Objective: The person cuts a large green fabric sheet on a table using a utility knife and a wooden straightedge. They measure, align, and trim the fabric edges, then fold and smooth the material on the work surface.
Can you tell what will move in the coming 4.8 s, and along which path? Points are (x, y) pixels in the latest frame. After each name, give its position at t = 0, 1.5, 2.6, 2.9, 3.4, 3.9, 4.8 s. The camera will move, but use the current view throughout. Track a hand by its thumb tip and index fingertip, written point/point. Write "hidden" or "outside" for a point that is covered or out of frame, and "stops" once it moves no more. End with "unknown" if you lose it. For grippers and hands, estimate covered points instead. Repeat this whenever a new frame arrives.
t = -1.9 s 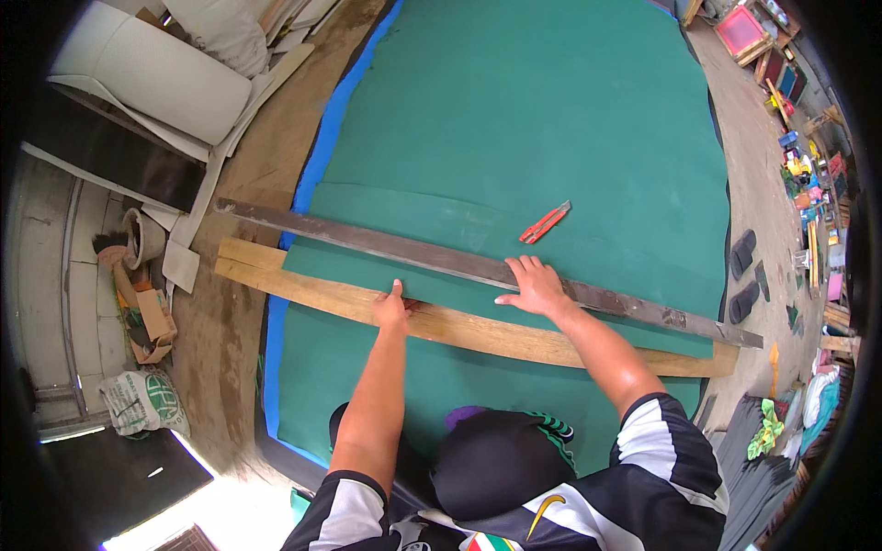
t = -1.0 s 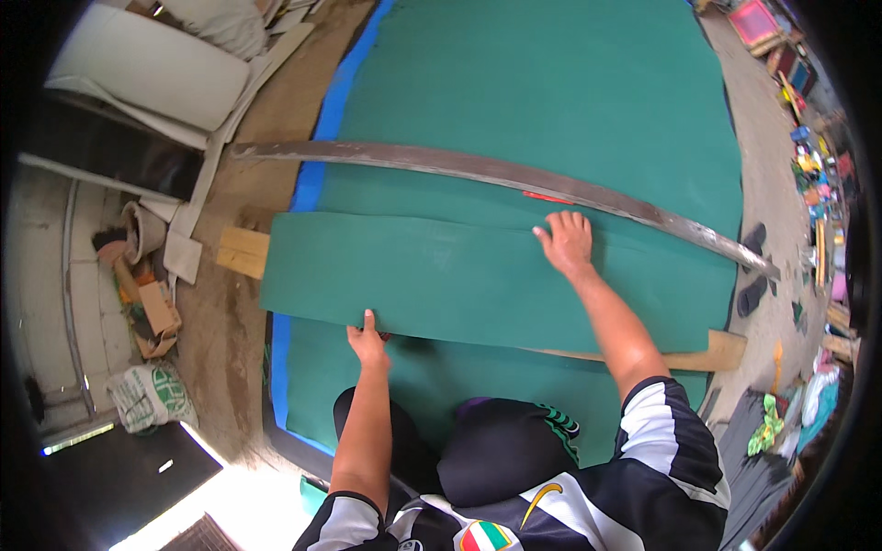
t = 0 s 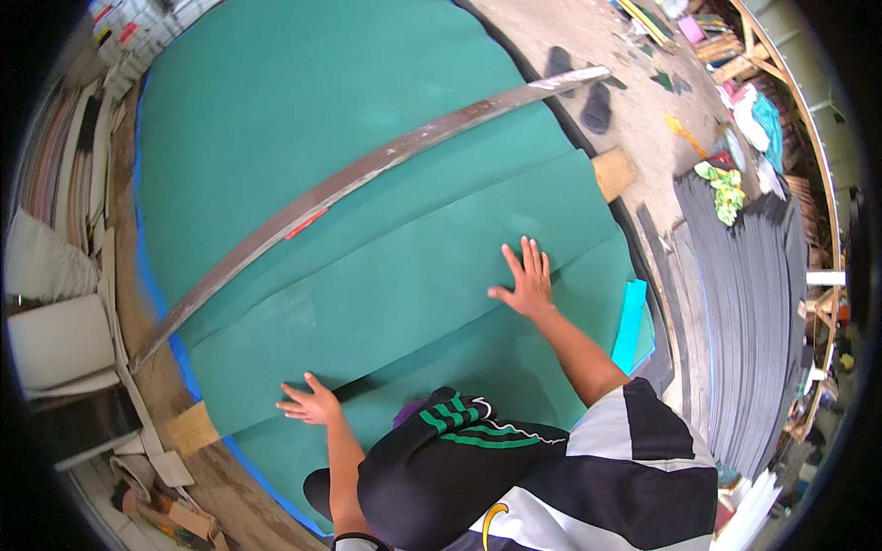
wooden plank: (613, 174) (613, 174) (613, 174) (613, 174) (613, 174) (613, 174) (268, 386)
long green strip: (393, 289) (214, 433) (176, 443) (182, 448) (185, 442) stops
left hand: (307, 374)/(279, 386) (237, 466)/(231, 470) (259, 511)/(244, 501) (259, 515)/(242, 506) (265, 508)/(246, 501) (272, 511)/(255, 504) (251, 408)/(265, 410)
right hand: (490, 291)/(505, 246) (156, 340)/(130, 355) (143, 357)/(137, 362) (148, 360)/(138, 365) (166, 367)/(155, 364) (156, 343)/(140, 345) (288, 375)/(278, 350)

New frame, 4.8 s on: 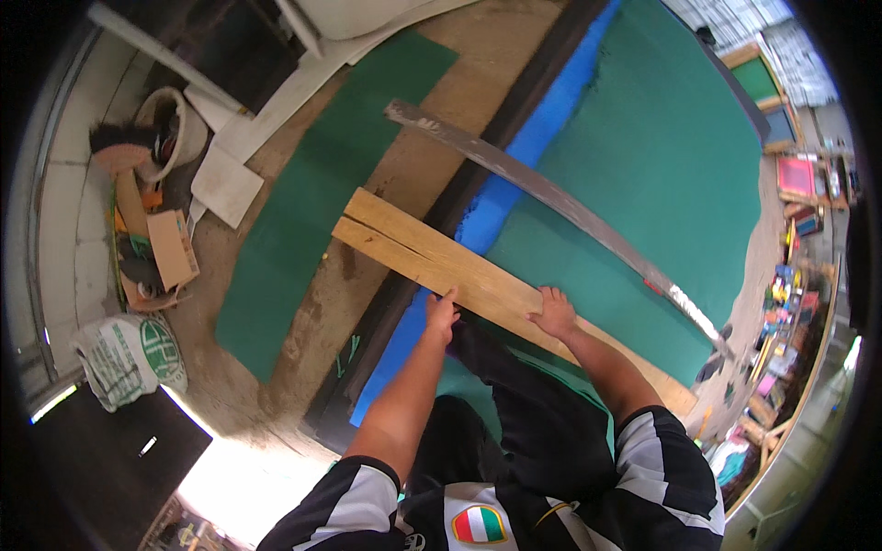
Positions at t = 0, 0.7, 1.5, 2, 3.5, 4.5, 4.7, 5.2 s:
long metal straightedge: (565, 207) (578, 226) (566, 309) (546, 313) outside hidden hidden hidden
wooden plank: (496, 293) (505, 295) (536, 318) (536, 294) outside hidden hidden hidden
left hand: (456, 286)/(446, 290) (437, 258)/(431, 264) (466, 242)/(477, 250) (484, 271)/(475, 285) (777, 234)/(657, 153) unknown
right hand: (530, 314)/(542, 292) (587, 246)/(599, 224) (565, 317)/(572, 292) (560, 340)/(584, 300) (755, 362)/(751, 236) unknown

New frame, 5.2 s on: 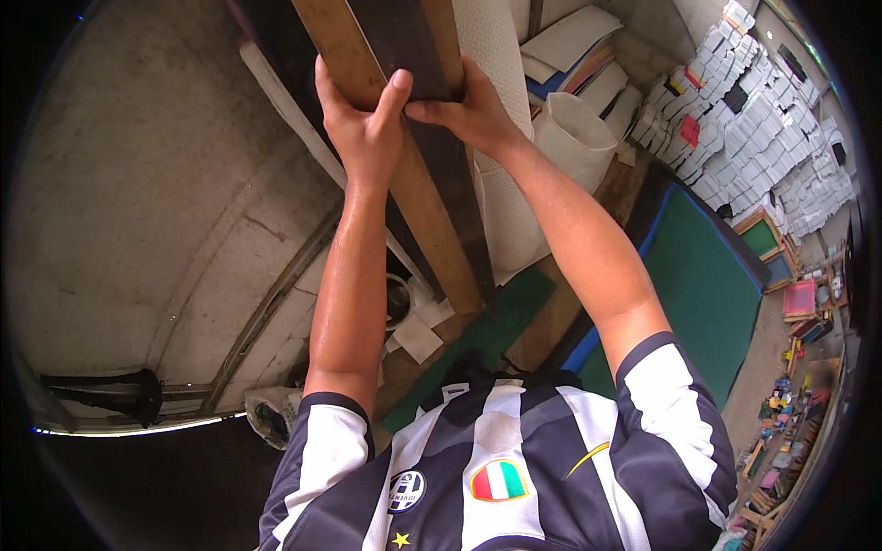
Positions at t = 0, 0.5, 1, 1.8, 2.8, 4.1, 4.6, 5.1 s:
long metal straightedge: (434, 138) (381, 75) (366, 65) (369, 73) (482, 283) stops
wooden plank: (407, 172) (357, 100) (348, 107) (333, 133) (298, 178) stops
left hand: (407, 73)/(341, 47) (345, 80)/(321, 86) (329, 107)/(320, 112) (330, 165)/(324, 171) (522, 247)/(523, 231) (642, 490)/(644, 484) (625, 449)/(630, 437) (622, 404)/(631, 393)
right hand: (407, 116)/(423, 58) (364, 82)/(386, 53) (367, 75)/(378, 73) (370, 72)/(383, 81) (536, 228)/(546, 223) (649, 494)/(648, 494) (639, 460)/(642, 460) (628, 437)/(630, 435)

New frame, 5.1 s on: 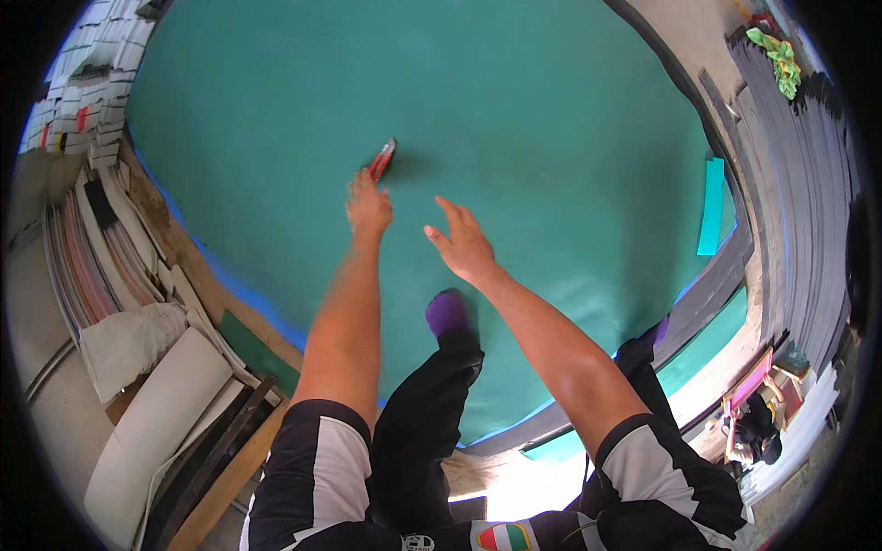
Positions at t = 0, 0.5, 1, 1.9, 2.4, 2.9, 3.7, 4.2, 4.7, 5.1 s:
red utility knife: (380, 161) (503, 215) (683, 245) hidden hidden hidden hidden hidden hidden hidden
large green sheet: (413, 138) (413, 138) (413, 138) (413, 138) (413, 138) (413, 138) (413, 138) (413, 138) (586, 219) (575, 206)
left hand: (384, 194)/(363, 173) (482, 219)/(477, 219) (649, 224)/(642, 233) (838, 217)/(824, 208) (824, 150)/(808, 144) (820, 135)/(812, 131) (736, 250)/(722, 248) (656, 333)/(644, 327) (652, 296)/(642, 283) (642, 282)/(631, 284)
right hand: (430, 228)/(444, 199) (610, 225)/(633, 215) (675, 242)/(700, 219) (835, 236)/(830, 228) (834, 176)/(834, 181) unknown

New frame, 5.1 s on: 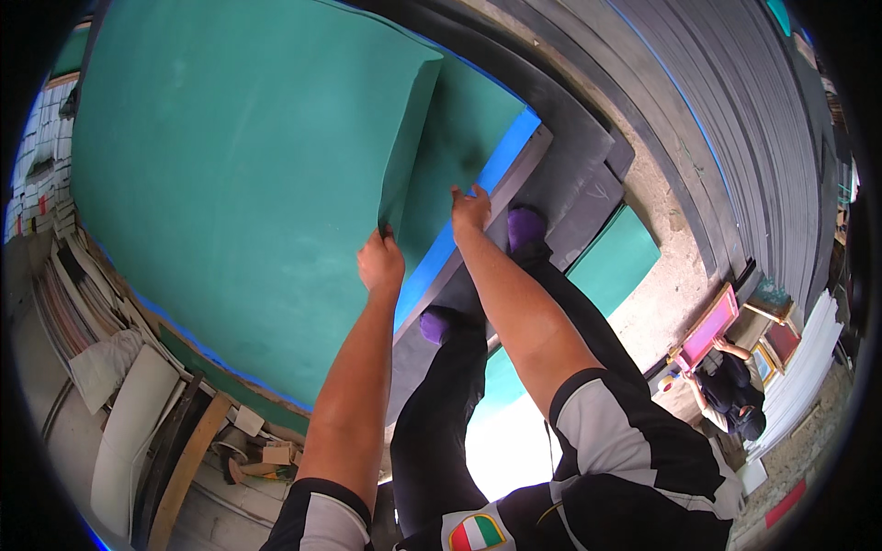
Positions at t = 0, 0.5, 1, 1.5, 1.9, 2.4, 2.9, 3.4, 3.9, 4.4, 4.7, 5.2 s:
large green sheet: (248, 186) (242, 184) (181, 204) (101, 256) (48, 247) (27, 241) (35, 250) (36, 258) (55, 273) (65, 306) (49, 312) (39, 293)
large green sheet: (462, 138) (455, 139) (352, 145) (169, 231) hidden hidden hidden hidden hidden hidden hidden hidden
left hand: (388, 228)/(387, 234) (381, 229)/(374, 226) (301, 267)/(296, 261) (146, 373)/(108, 352) unknown
right hand: (456, 187)/(471, 186) (425, 188)/(436, 187) (349, 228)/(365, 223) (171, 342)/(173, 339) (85, 371)/(86, 376) (61, 377)/(63, 375) unknown

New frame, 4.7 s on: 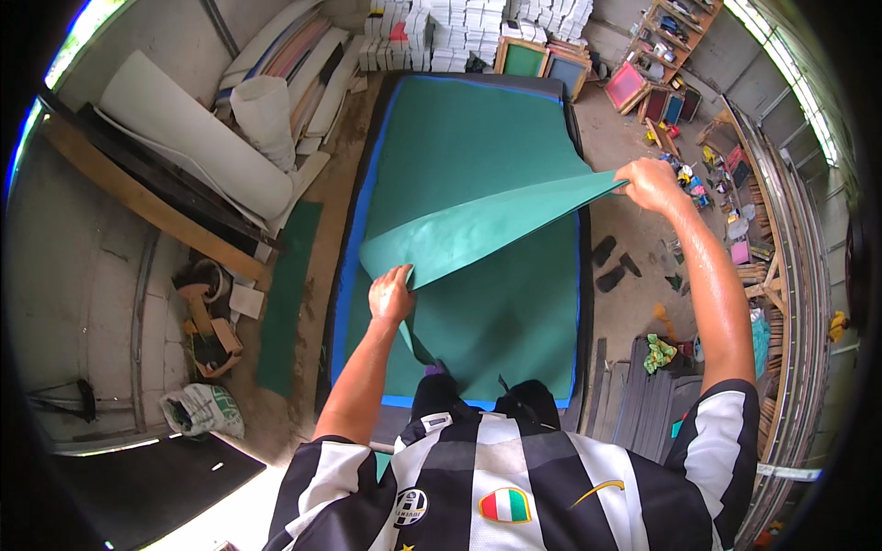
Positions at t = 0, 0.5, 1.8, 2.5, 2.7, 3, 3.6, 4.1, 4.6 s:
large green sheet: (475, 207) (480, 172) (492, 126) (497, 160) (499, 155) (492, 153) (500, 173) (525, 160) (520, 156)
large green sheet: (537, 230) (488, 197) (494, 155) (500, 177) (501, 175) (495, 175) (519, 191) (528, 174) (523, 173)
left hand: (408, 291)/(408, 267) (334, 238)/(329, 228) (425, 134)/(422, 103) (458, 162)/(453, 154) (455, 161)/(446, 159) (455, 166)/(443, 167) (509, 185)/(511, 181) (523, 172)/(527, 171) (515, 173)/(520, 172)
right hand: (626, 189)/(620, 187) (646, 153)/(651, 156) (570, 153)/(583, 153) (562, 167)/(568, 157) (551, 158)/(552, 147) (525, 159)/(530, 151) (530, 191)/(537, 190) (537, 175)/(542, 172) (532, 170)/(537, 170)

